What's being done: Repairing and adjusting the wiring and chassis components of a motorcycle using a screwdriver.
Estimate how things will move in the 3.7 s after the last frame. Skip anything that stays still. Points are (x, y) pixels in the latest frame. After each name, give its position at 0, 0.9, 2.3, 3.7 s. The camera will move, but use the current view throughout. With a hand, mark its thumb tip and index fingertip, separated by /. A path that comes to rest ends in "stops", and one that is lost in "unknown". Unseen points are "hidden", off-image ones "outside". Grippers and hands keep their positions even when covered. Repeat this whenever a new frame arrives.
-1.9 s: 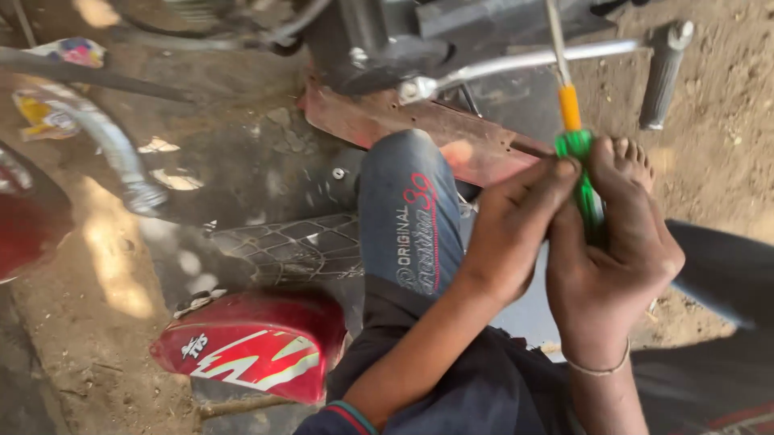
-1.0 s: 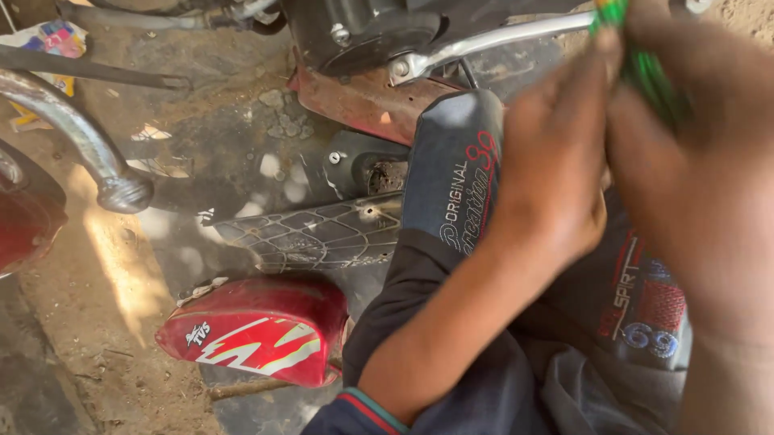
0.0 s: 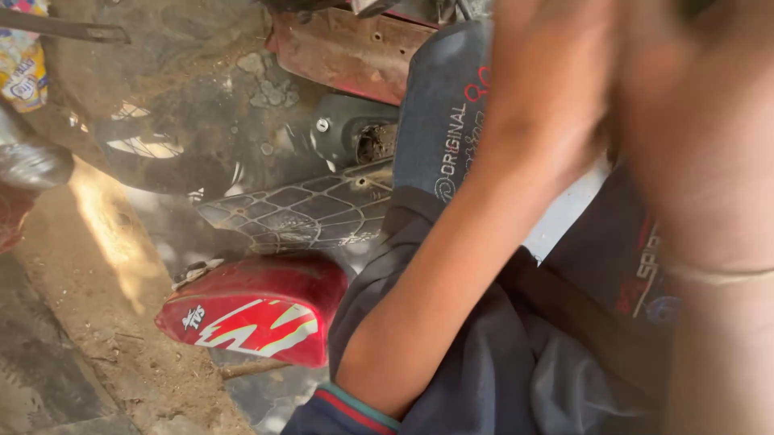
green and yellow screwdriver: hidden (652, 10) hidden (691, 45)
left hand: outside/(591, 56) outside/(646, 3) outside unknown
right hand: (667, 46)/(665, 55) (655, 53)/(650, 39) (657, 47)/(653, 66) (661, 141)/(740, 30)

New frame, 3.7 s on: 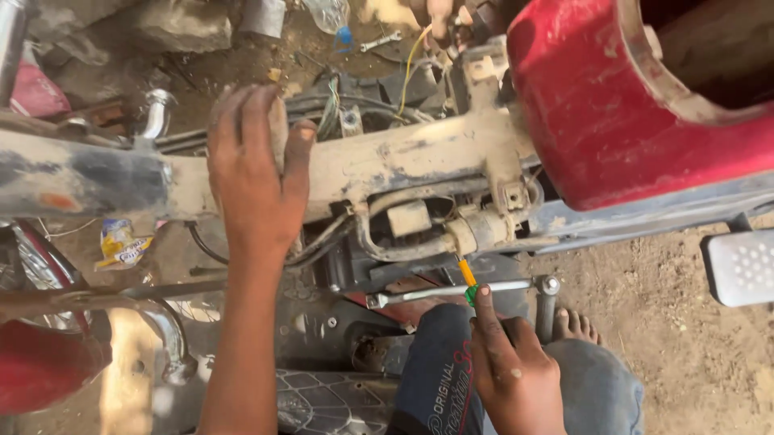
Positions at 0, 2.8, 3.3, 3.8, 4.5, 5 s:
green and yellow screwdriver: (470, 288) (450, 247) (431, 207) (447, 259) (424, 275) (420, 264)
right hand: (474, 331)/(482, 286) (447, 290)/(464, 244) (418, 260)/(437, 211) (441, 311)/(460, 263) (422, 316)/(431, 278) (416, 309)/(429, 265)

